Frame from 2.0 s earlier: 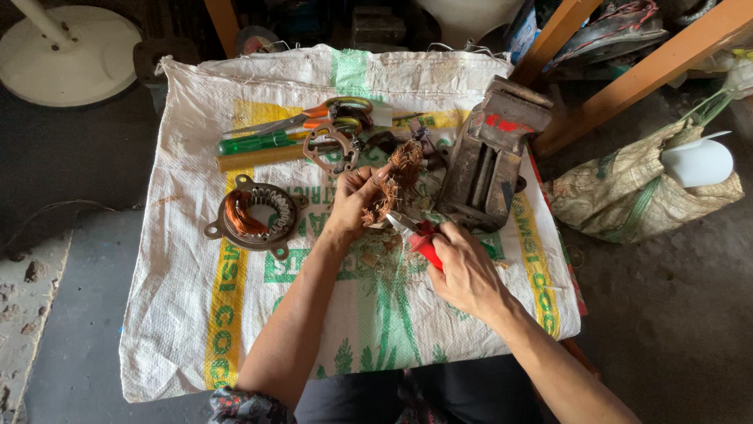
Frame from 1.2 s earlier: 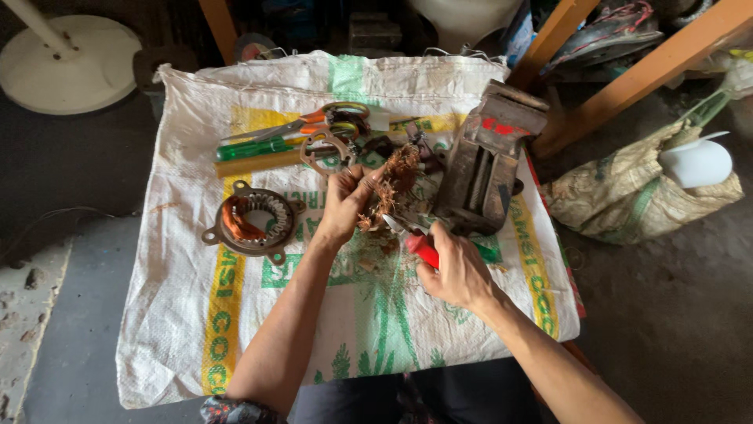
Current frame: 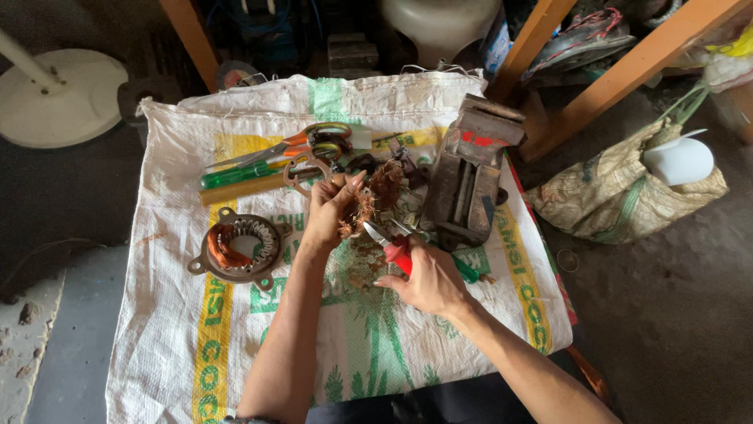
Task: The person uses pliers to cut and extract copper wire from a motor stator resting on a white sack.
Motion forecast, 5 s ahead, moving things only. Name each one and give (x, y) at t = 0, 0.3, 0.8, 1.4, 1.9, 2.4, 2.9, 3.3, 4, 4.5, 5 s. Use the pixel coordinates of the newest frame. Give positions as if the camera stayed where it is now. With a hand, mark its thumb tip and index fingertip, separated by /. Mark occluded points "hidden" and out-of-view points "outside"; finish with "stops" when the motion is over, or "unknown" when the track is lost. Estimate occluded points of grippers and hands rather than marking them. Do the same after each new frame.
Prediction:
left hand: (358, 178)/(354, 196) (362, 180)/(350, 198) (363, 189)/(372, 186) (358, 183)/(348, 201) (361, 181)/(358, 198) (363, 181)/(367, 190) (364, 186)/(354, 202) (360, 178)/(368, 190) (361, 187)/(373, 181) (345, 183)/(358, 180) (344, 188)/(357, 182)
right hand: (378, 282)/(396, 251) (379, 282)/(397, 259) (393, 290)/(421, 277) (414, 278)/(414, 271) (420, 284)/(427, 280) (415, 279)/(408, 257) (416, 272)/(403, 256) (413, 275)/(402, 259) (415, 284)/(410, 282) (426, 290)/(433, 279) (418, 290)/(423, 263)

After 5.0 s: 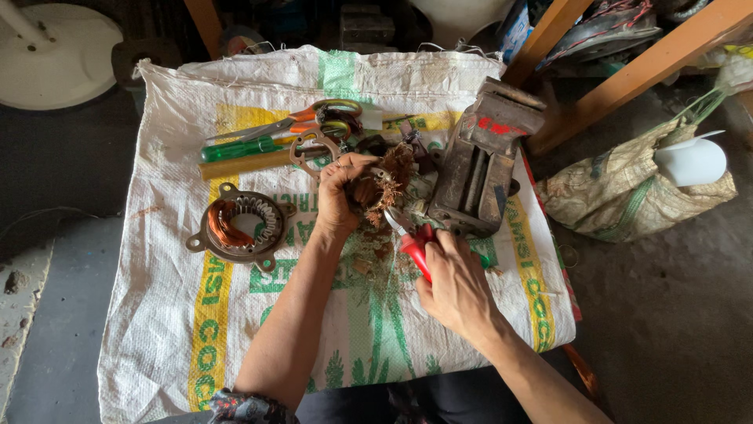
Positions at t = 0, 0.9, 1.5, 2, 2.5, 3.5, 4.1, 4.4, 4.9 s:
small stator with frayed copper wire: (376, 190) (385, 184) (390, 183) (384, 195) (383, 192) (391, 185) (388, 185) (384, 190) (382, 193)
left hand: (357, 168)/(371, 163) (385, 174)/(387, 170) (405, 186)/(395, 177) (384, 174)/(389, 169) (371, 177)/(381, 168) (395, 174)/(401, 170) (387, 160)/(390, 174) (381, 168)/(372, 190) (378, 165)/(369, 187)
right hand: (426, 277)/(433, 250) (416, 265)/(420, 255) (424, 266)/(428, 267) (436, 275)/(441, 279) (440, 274)/(446, 250) (414, 260)/(418, 258) (435, 274)/(441, 270) (442, 277)/(450, 276) (448, 282)/(444, 273)

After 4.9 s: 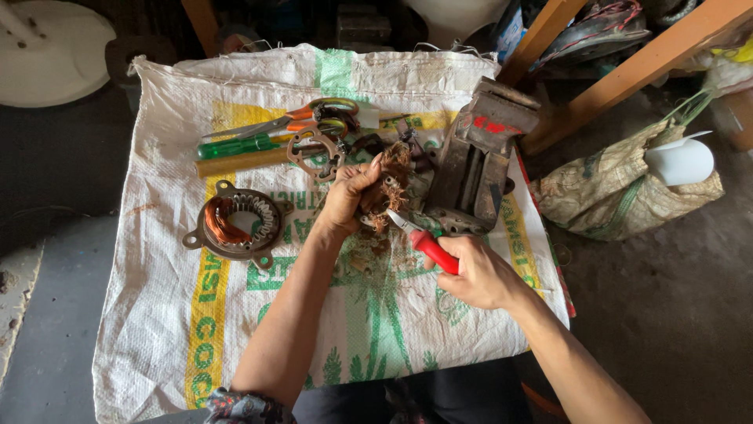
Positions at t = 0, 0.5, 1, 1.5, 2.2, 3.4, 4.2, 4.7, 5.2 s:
red-handled cutting pliers: (421, 239) (425, 232) (427, 231) (420, 232) (425, 229) (420, 228) (417, 225) stops
left hand: (377, 164)/(368, 186) (362, 159)/(359, 179) (362, 159)/(358, 178) (368, 161)/(371, 172) (375, 164)/(372, 183) (379, 164)/(381, 180) (384, 166)/(382, 183) (362, 161)/(375, 167) (373, 160)/(385, 162)
right hand: (446, 279)/(442, 270) (446, 276)/(448, 248) (444, 277)/(448, 247) (437, 276)/(442, 247) (443, 273)/(449, 245) (441, 254)/(437, 239) (442, 249)/(441, 229) (428, 247)/(439, 226) (403, 252)/(428, 253)

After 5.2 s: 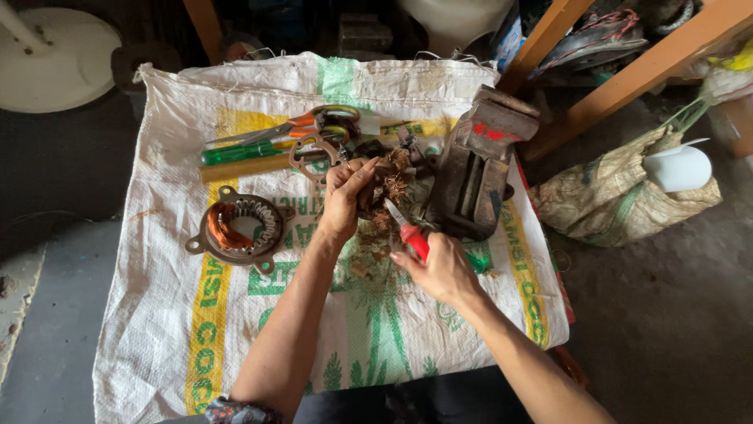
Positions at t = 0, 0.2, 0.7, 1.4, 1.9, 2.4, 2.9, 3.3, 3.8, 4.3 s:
left hand: (369, 166)/(382, 169) (375, 169)/(387, 170) (386, 169)/(382, 176) (379, 177)/(381, 179) (375, 171)/(380, 174) (380, 167)/(378, 176) (369, 167)/(369, 174) (364, 171)/(368, 168) (361, 166)/(366, 169) (371, 167)/(375, 162)
right hand: (400, 258)/(424, 259) (388, 265)/(410, 243) (388, 262)/(411, 254) (421, 267)/(427, 241) (429, 276)/(417, 266) (431, 263)/(436, 262) (421, 261)/(420, 252) (388, 246)/(407, 239) (380, 270)/(402, 253) (374, 267)/(404, 250)

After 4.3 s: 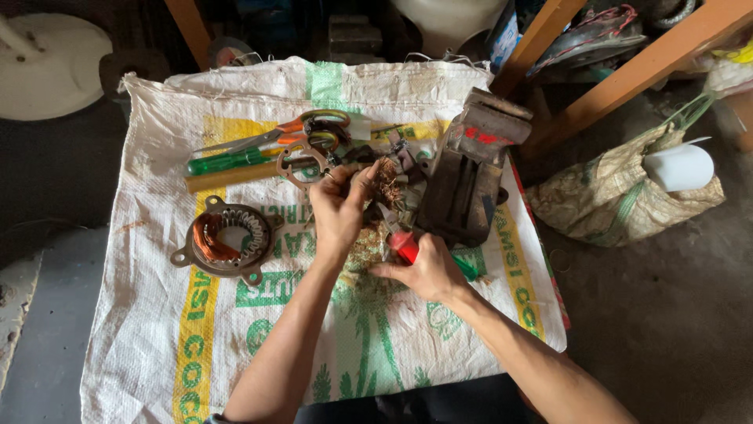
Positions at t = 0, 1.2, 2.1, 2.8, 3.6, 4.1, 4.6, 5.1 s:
small stator with frayed copper wire: (374, 188) (365, 201) (374, 195) (367, 195) (363, 193) (366, 198) stops
left hand: (367, 172)/(371, 166) (363, 170)/(370, 179) (368, 168)/(375, 174) (362, 172)/(369, 177) (347, 167)/(361, 170) (355, 169)/(361, 174) (356, 172)/(362, 182) (359, 170)/(359, 185)
right hand: (372, 272)/(403, 254) (387, 277)/(390, 261) (375, 270)/(396, 255) (411, 276)/(391, 251) (425, 284)/(425, 270) (416, 277)/(414, 254) (431, 279)/(424, 255) (421, 293)/(401, 285)

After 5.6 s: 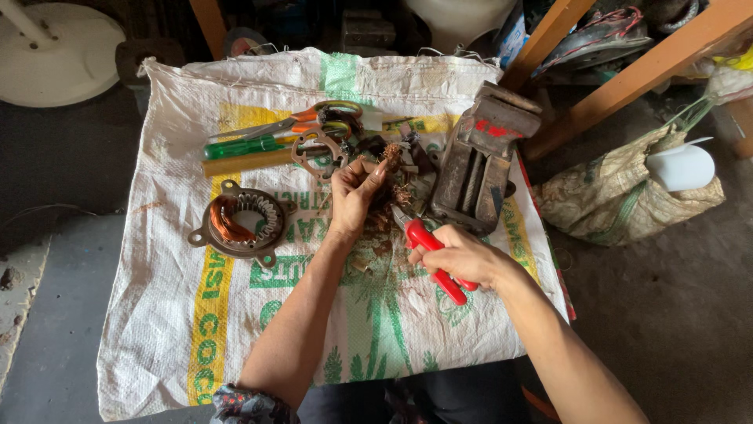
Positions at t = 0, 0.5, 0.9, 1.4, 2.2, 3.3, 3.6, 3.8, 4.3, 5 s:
red-handled cutting pliers: (418, 233) (422, 230) (419, 230) (415, 228) (413, 231) (412, 224) (415, 224) (411, 225) (404, 225) (405, 229)
left hand: (384, 167)/(381, 178) (386, 171)/(384, 178) (389, 177)/(387, 179) (402, 182)/(395, 185) (363, 161)/(370, 161) (376, 170)/(379, 169) (381, 159)/(382, 165) (385, 161)/(376, 169) (376, 159)/(380, 151) (363, 158)/(372, 160)
right hand: (426, 262)/(417, 258) (439, 264)/(421, 261) (431, 262)/(420, 258) (423, 254)/(431, 256) (432, 263)/(419, 250) (427, 258)/(428, 249) (429, 254)/(436, 253) (416, 253)/(421, 245) (390, 243)/(418, 245) (388, 255)/(398, 238)

